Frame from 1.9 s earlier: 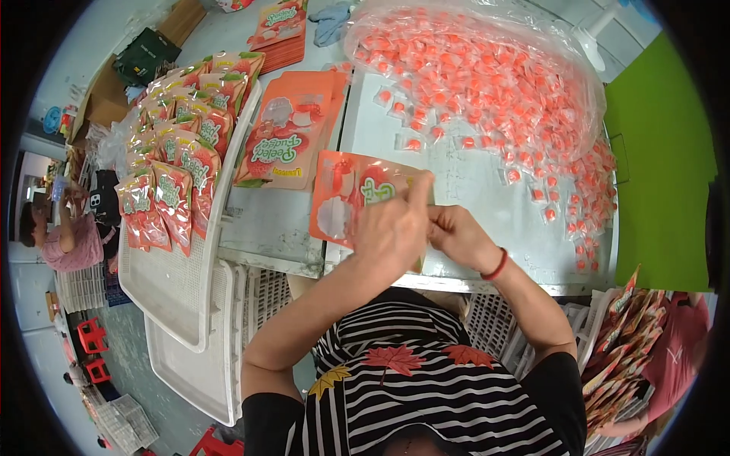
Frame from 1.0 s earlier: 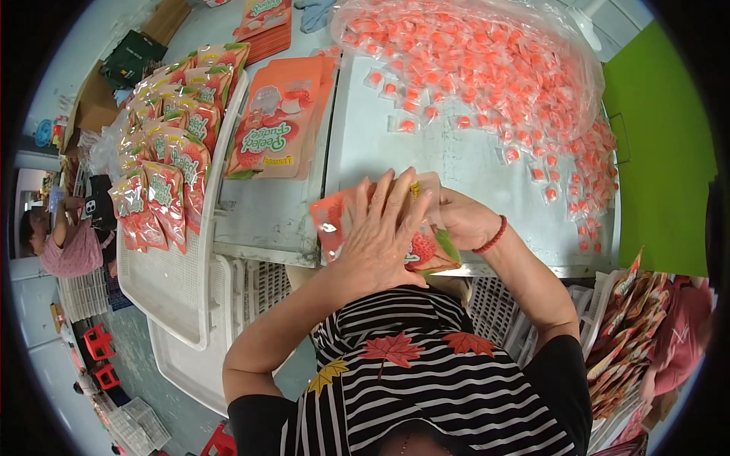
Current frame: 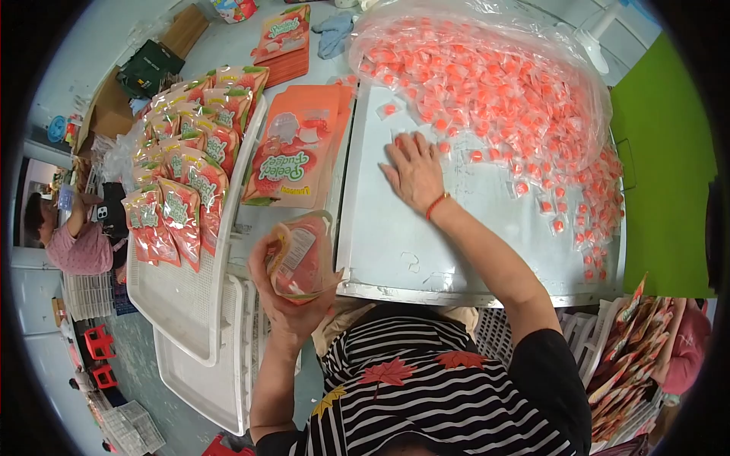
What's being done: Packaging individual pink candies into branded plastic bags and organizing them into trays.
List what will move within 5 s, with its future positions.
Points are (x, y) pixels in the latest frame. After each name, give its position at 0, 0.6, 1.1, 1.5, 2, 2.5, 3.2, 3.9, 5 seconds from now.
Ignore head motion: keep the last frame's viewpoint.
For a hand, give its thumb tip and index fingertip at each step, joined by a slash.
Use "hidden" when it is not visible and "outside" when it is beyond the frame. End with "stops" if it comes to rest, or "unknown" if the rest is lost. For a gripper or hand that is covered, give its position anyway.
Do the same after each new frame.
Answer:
pink branded candy pouch: (302, 260) (296, 265) (297, 255) (289, 255) (299, 244) (297, 248) stops
bunch of wrapped pink candies: (413, 148) (415, 199) (392, 212) stops
left hand: (336, 276)/(271, 237) (332, 282)/(261, 250) (331, 275)/(261, 239) (322, 272)/(254, 241) (331, 267)/(266, 226) (328, 270)/(265, 233) (326, 273)/(254, 239) stops
right hand: (386, 168)/(393, 145) (458, 170)/(453, 159) (366, 232)/(367, 199) (447, 169)/(460, 144) (521, 162)/(508, 154) (518, 167)/(501, 157) (425, 160)/(425, 143) (412, 198)/(413, 177) (491, 109)/(472, 106)

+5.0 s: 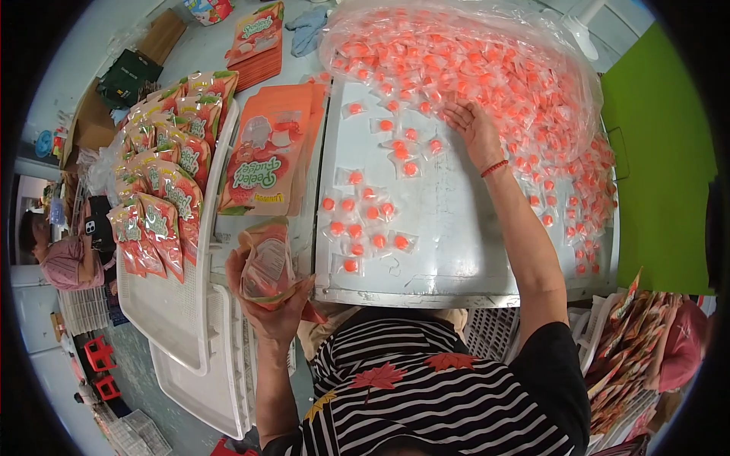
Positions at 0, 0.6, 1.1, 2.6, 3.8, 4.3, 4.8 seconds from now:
pink branded candy pouch: (269, 264) (271, 266) (322, 237) (288, 230) (321, 206) (320, 214) (305, 228)
bunch of wrapped pink candies: (359, 222) (359, 222) (359, 222) (363, 224) (369, 168) (356, 194) hidden
left hand: (310, 283)/(232, 253) (311, 285)/(233, 257) (344, 260)/(291, 211) (322, 244)/(240, 221) (359, 224)/(315, 174) (362, 226)/(323, 183) (358, 226)/(315, 182)
right hand: (472, 101)/(452, 98) (384, 172)/(381, 152) (395, 196)/(389, 178) (343, 265)/(340, 218) (375, 150)/(374, 152) (354, 160)/(360, 172) (321, 184)/(319, 175)

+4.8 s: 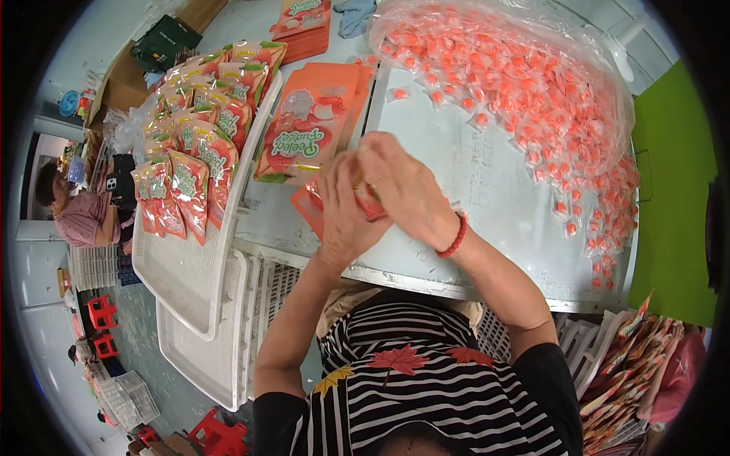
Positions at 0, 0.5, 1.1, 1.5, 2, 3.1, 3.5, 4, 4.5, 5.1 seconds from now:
pink branded candy pouch: (342, 199) (274, 203) (302, 213) (339, 188) (325, 197) (337, 229) (326, 237) (337, 235) (323, 252) (217, 258)
left hand: (393, 206)/(359, 155) (335, 218)/(254, 186) (353, 230)/(257, 195) (383, 204)/(309, 161) (394, 203)/(329, 168) (326, 193)/(337, 185) (320, 196)/(336, 191) (338, 198)/(344, 187) (330, 202)/(335, 195) (209, 220)/(203, 202)
right hand: (372, 154)/(368, 146) (440, 215)/(459, 185) (375, 179)/(377, 167) (421, 116)/(425, 132) (334, 198)/(362, 186) (373, 244)/(394, 216) (381, 231)/(377, 206) (385, 211)/(398, 191) (379, 218)/(406, 204) (279, 233)/(277, 221)

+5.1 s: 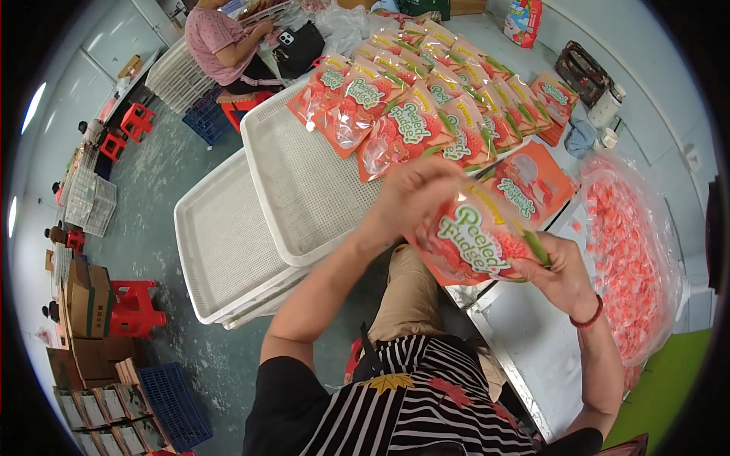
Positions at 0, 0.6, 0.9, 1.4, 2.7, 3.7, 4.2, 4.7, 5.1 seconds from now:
pink branded candy pouch: (470, 237) (487, 172) (433, 138) (433, 148) (433, 160) stops
pink branded candy pouch: (527, 188) (527, 188) (527, 188) (527, 188) (527, 193) (553, 224) (551, 232) (568, 245) (568, 271)
filled pink candy pouch: (401, 131) (395, 114) (391, 111) (399, 116) (404, 132) stops
left hand: (454, 192)/(455, 171) (377, 151)/(362, 124) (370, 147)/(357, 123) (398, 161)/(363, 126) (489, 211)/(510, 203) (535, 267)/(532, 257) (539, 274)/(547, 269) (556, 280)/(572, 269) (553, 311)/(574, 299)
right hand: (515, 264)/(516, 254) (529, 202)/(524, 190) (459, 136)/(457, 132) (453, 156)/(461, 148) (492, 314)/(489, 310) (539, 264)/(532, 264) (542, 274)/(535, 285) (553, 289)/(565, 292) (562, 303)/(555, 295)

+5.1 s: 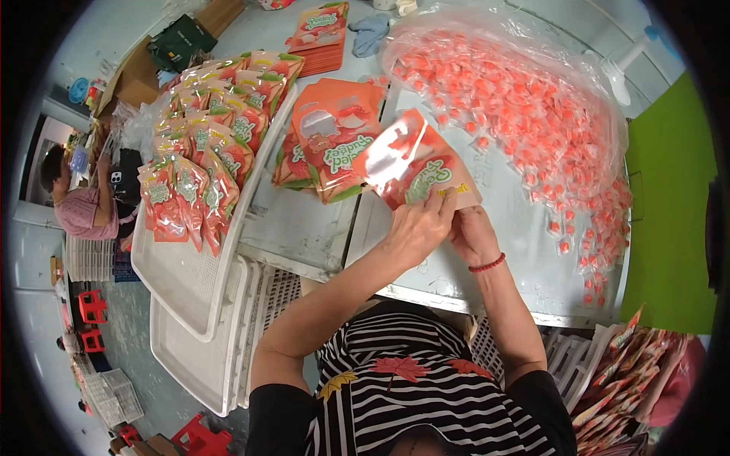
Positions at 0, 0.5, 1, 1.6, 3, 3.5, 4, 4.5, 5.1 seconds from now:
pink branded candy pouch: (420, 169) (439, 209) (420, 234) (446, 226) (341, 225) (333, 222) (329, 221) (325, 224) (321, 227)
left hand: (438, 217)/(449, 190) (452, 272)/(478, 216) (436, 259)/(450, 221) (444, 258)/(415, 181) (359, 257)/(303, 206) (349, 250)/(295, 203) (346, 250)/(292, 202) (345, 253)/(289, 208) (344, 256)/(286, 211)
right hand: (446, 200)/(433, 199) (457, 199)/(436, 181) (428, 219)/(415, 212) (524, 178)/(548, 163) (446, 219)/(455, 192) (483, 185)/(485, 170) (450, 198)/(462, 173) (461, 201)/(470, 180) (490, 201)/(483, 190)

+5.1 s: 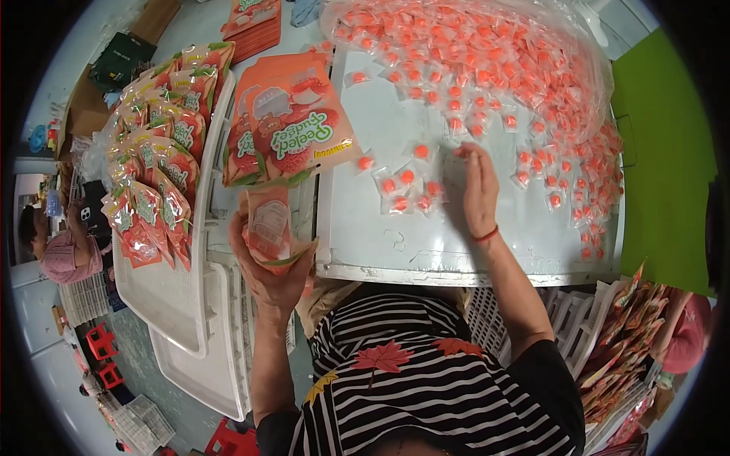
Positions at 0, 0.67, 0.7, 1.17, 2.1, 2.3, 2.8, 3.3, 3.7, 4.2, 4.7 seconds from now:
bunch of wrapped pink candies: (405, 185) (375, 196) stops
left hand: (311, 246)/(236, 216) (311, 244)/(236, 213) (309, 245)/(235, 214) (308, 243)/(233, 215) (308, 241)/(233, 209) (312, 242)/(238, 209) (308, 244)/(235, 212) (311, 239)/(239, 210) (307, 242)/(234, 212) (310, 239)/(241, 204) (311, 241)/(249, 206)
right hand: (465, 159)/(455, 147) (362, 200)/(365, 171) (373, 182)/(377, 153) (426, 113)/(436, 89) (423, 116)/(431, 91) (419, 126)/(423, 103) (473, 94)/(455, 89) (383, 141)/(376, 115) (479, 143)/(484, 128) (428, 175)/(433, 151) (468, 139)/(472, 119)

